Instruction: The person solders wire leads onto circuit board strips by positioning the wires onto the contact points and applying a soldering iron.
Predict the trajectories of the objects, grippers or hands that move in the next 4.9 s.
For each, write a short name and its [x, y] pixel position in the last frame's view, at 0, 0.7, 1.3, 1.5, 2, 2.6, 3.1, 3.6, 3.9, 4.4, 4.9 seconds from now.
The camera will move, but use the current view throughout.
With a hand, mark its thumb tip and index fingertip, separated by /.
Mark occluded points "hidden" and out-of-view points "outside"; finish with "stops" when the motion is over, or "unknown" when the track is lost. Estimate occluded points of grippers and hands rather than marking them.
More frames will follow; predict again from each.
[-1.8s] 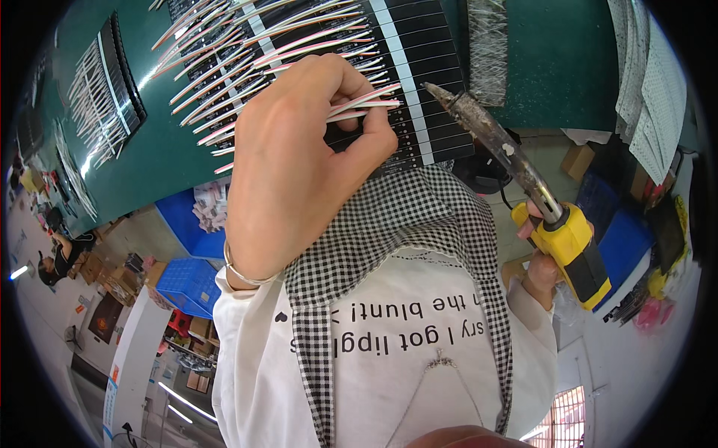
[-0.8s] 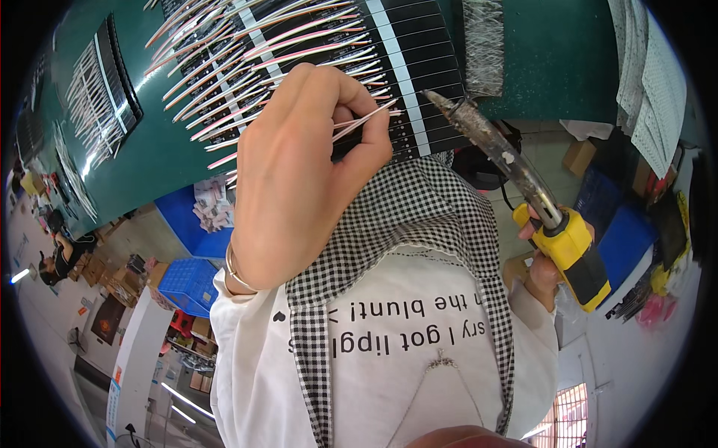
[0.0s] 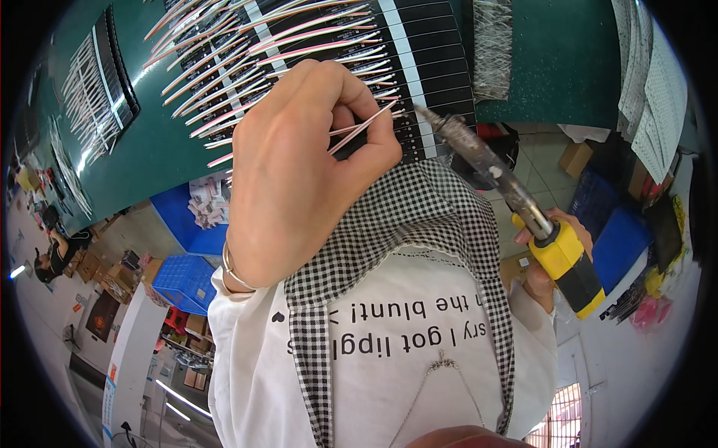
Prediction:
yellow soldering gun: [538, 226] [549, 221] [553, 216] [553, 222] [553, 216] [540, 213] [535, 213] [557, 212] [555, 211] [551, 215] [532, 228]
pink and white wire lead: [361, 124] [365, 122] [363, 129] [363, 123] [366, 110] [353, 96] [349, 95] [349, 97] [353, 97] hidden hidden
pink and white wire lead: [346, 124] [353, 119] [346, 146] [343, 134] [344, 121] [338, 113] [337, 114] [336, 116] [338, 115] [357, 127] [356, 139]
right hand: [532, 286]/[538, 214] [516, 259]/[552, 211] [520, 257]/[539, 210] [516, 259]/[537, 213] [520, 257]/[544, 214] [512, 289]/[547, 201] [519, 291]/[542, 202] [518, 265]/[539, 215] [519, 262]/[549, 210] [513, 258]/[532, 217] [525, 289]/[535, 216]

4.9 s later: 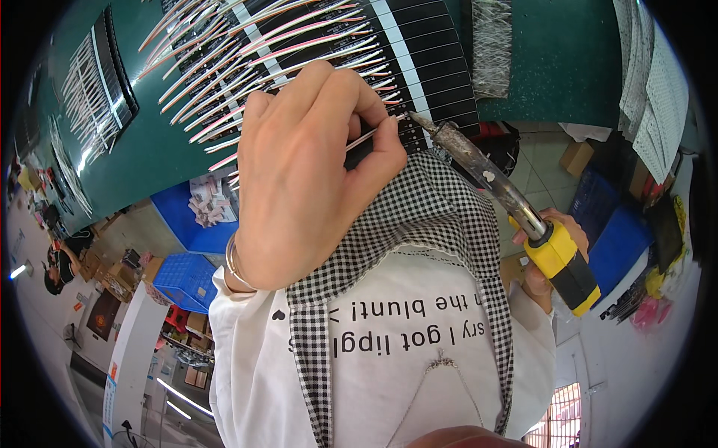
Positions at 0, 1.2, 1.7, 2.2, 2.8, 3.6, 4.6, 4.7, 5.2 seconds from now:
yellow soldering gun: [534, 228] [550, 220] [534, 223] [548, 219] [558, 190] [595, 165] [566, 156] stops
pink and white wire lead: [361, 140] [361, 139] [357, 136] [357, 136] [306, 73] stops
small bunch of pink and white wires: hidden hidden hidden hidden hidden outside outside [276, 1] outside
loose pink and white wire: hidden hidden hidden hidden hidden hidden hidden [362, 44] [344, 33]
left hand: [375, 130]/[363, 128] [375, 134]/[374, 123] [374, 127]/[366, 121] [375, 126]/[366, 125] [358, 172]/[352, 55] outside outside [229, 4]/outside outside
right hand: [527, 289]/[537, 217] [528, 299]/[546, 206] [526, 289]/[536, 213] [523, 282]/[554, 203] [543, 237]/[530, 206] [568, 225]/[592, 187] [545, 207]/[567, 176] stops

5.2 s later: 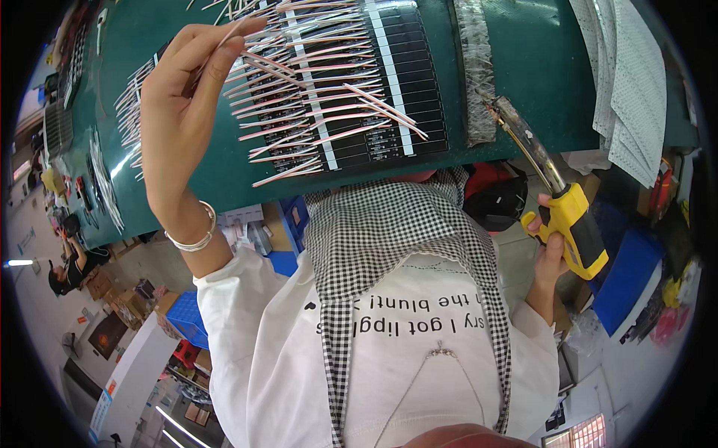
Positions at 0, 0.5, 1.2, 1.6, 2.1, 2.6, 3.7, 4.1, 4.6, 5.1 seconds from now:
yellow soldering gun: [559, 188] [556, 187] [553, 196] [549, 205] [514, 223] [503, 222] [530, 228] [535, 226] [534, 225] [525, 225]
small bunch of pink and white wires: [230, 39] [274, 45] [338, 117] [340, 154] [354, 139] [351, 142] [357, 145] [381, 139] [360, 142] [356, 143]
left hand: [234, 47]/[254, 23] [269, 31]/[288, 5] [342, 118]/[346, 104] [352, 155]/[351, 145] [361, 145]/[357, 137] [361, 148]/[357, 143] [361, 146]/[360, 134] [365, 146]/[370, 134] [371, 144]/[367, 132] [367, 144]/[364, 133]
right hand: [541, 234]/[559, 203] [542, 236]/[559, 200] [538, 245]/[557, 209] [537, 253]/[547, 214] [499, 275]/[526, 225] [498, 269]/[509, 227] [500, 270]/[529, 227] [507, 274]/[531, 228] [505, 270]/[531, 227] [496, 268]/[527, 225]

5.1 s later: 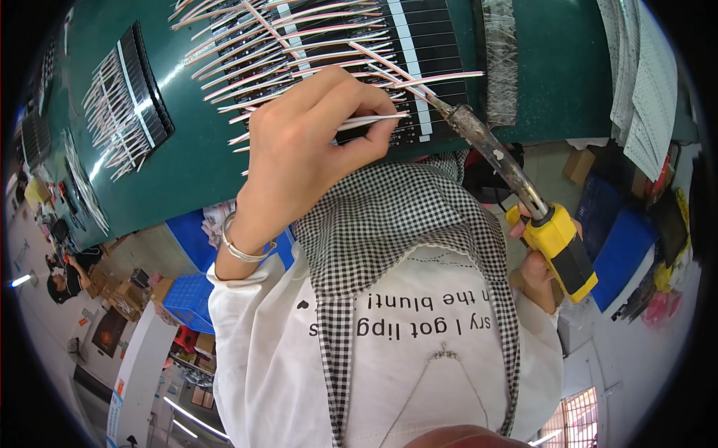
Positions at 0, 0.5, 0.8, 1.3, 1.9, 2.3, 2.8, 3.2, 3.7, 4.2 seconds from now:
yellow soldering gun: [538, 209] [525, 208] [523, 206] [537, 213] [544, 214] [527, 223] [521, 224] [531, 224] [529, 222] [526, 221]
small bunch of pink and white wires: [366, 120] [368, 115] [368, 116] [366, 117] [362, 142] [360, 150] [359, 153] [360, 152] [358, 134] [358, 139]
left hand: [377, 121]/[376, 109] [378, 115]/[368, 108] [378, 115]/[367, 109] [378, 115]/[367, 108] [377, 129]/[381, 119] [373, 136]/[367, 127] [371, 137]/[362, 130] [371, 135]/[362, 128] [372, 127]/[367, 121] [373, 127]/[366, 122]
right hand: [509, 252]/[540, 209] [514, 265]/[534, 203] [510, 264]/[530, 203] [509, 257]/[538, 213] [510, 257]/[538, 214] [522, 276]/[527, 222] [517, 278]/[526, 221] [519, 281]/[535, 212] [519, 274]/[528, 217] [517, 269]/[527, 219]

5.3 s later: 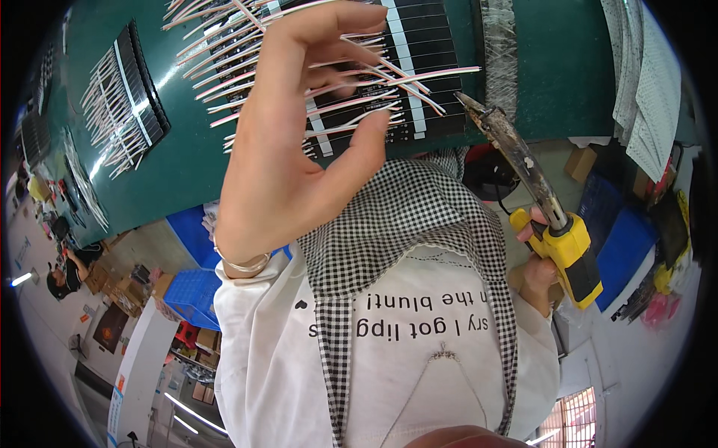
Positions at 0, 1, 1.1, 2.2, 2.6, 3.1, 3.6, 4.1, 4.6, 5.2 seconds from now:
yellow soldering gun: [556, 217] [557, 213] [557, 213] [534, 224] [527, 226] [542, 225] [535, 222] [532, 222] [562, 212] [593, 198]
small bunch of pink and white wires: [350, 125] [350, 125] [350, 125] [383, 142] [385, 140] [386, 141] [384, 141] [385, 143] [383, 142] [372, 144]
loose pink and white wire: [409, 88] [409, 88] [409, 88] [409, 88] [409, 88] [409, 88] [409, 88] [409, 88] [409, 88] [436, 60]
loose pink and white wire: [434, 74] [434, 74] [434, 74] [434, 74] [434, 74] [434, 74] [434, 74] [434, 74] [434, 74] [454, 53]
left hand: [374, 113]/[380, 11] [311, 88]/[315, 69] [302, 87]/[309, 66] [400, 137]/[397, 129] [400, 136]/[394, 130] [399, 138]/[393, 128] [395, 136]/[388, 127] [395, 136]/[388, 128] [396, 138]/[386, 128] [399, 59]/[385, 35]
right hand: [533, 263]/[530, 226] [538, 255]/[525, 226] [539, 255]/[524, 227] [527, 278]/[535, 212] [524, 277]/[533, 217] [518, 276]/[546, 215] [525, 273]/[536, 211] [522, 281]/[537, 210] [539, 258]/[536, 217] [574, 245]/[571, 192]

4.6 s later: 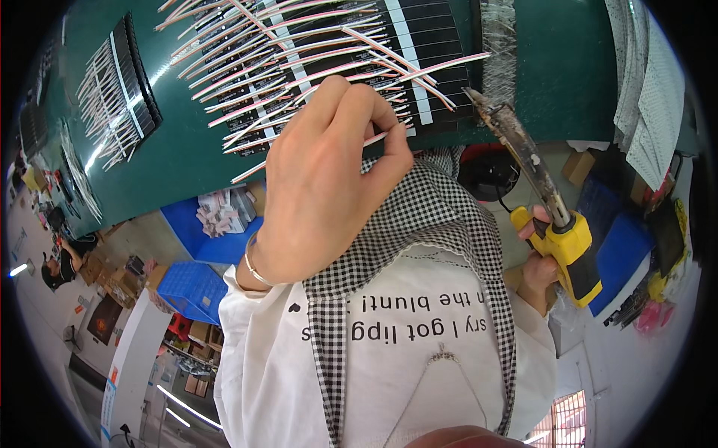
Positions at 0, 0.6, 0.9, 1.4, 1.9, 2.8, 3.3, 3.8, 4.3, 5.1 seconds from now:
yellow soldering gun: [559, 216] [591, 203] [592, 190] [590, 190] [595, 182] [600, 161] [598, 150] [598, 157] [593, 150] [566, 156]
black circuit board panel with wire leads: [332, 39] [332, 39] [332, 39] [332, 39] [328, 25] [109, 82] [119, 86] stops
loose pink and white wire: [416, 76] [425, 56] hidden hidden hidden hidden hidden hidden hidden hidden
loose pink and white wire: [444, 65] [442, 49] [279, 20] [281, 4] hidden hidden hidden hidden hidden hidden
few pink and white wire leads: hidden hidden hidden hidden hidden hidden outside outside outside [232, 15]
left hand: [389, 136]/[378, 125] [393, 54]/[379, 30] [253, 33]/[249, 16] [254, 7]/outside [396, 129]/outside [106, 142]/[98, 114] [190, 1]/outside outside outside [230, 15]/[244, 4]
right hand: [533, 261]/[532, 220] [570, 250]/[568, 196] [573, 240]/[574, 191] [571, 239]/[573, 195] [576, 228]/[582, 188] [585, 208]/[585, 172] [585, 203]/[585, 163] [580, 208]/[583, 169] [576, 201]/[580, 162] [562, 212]/[551, 162]

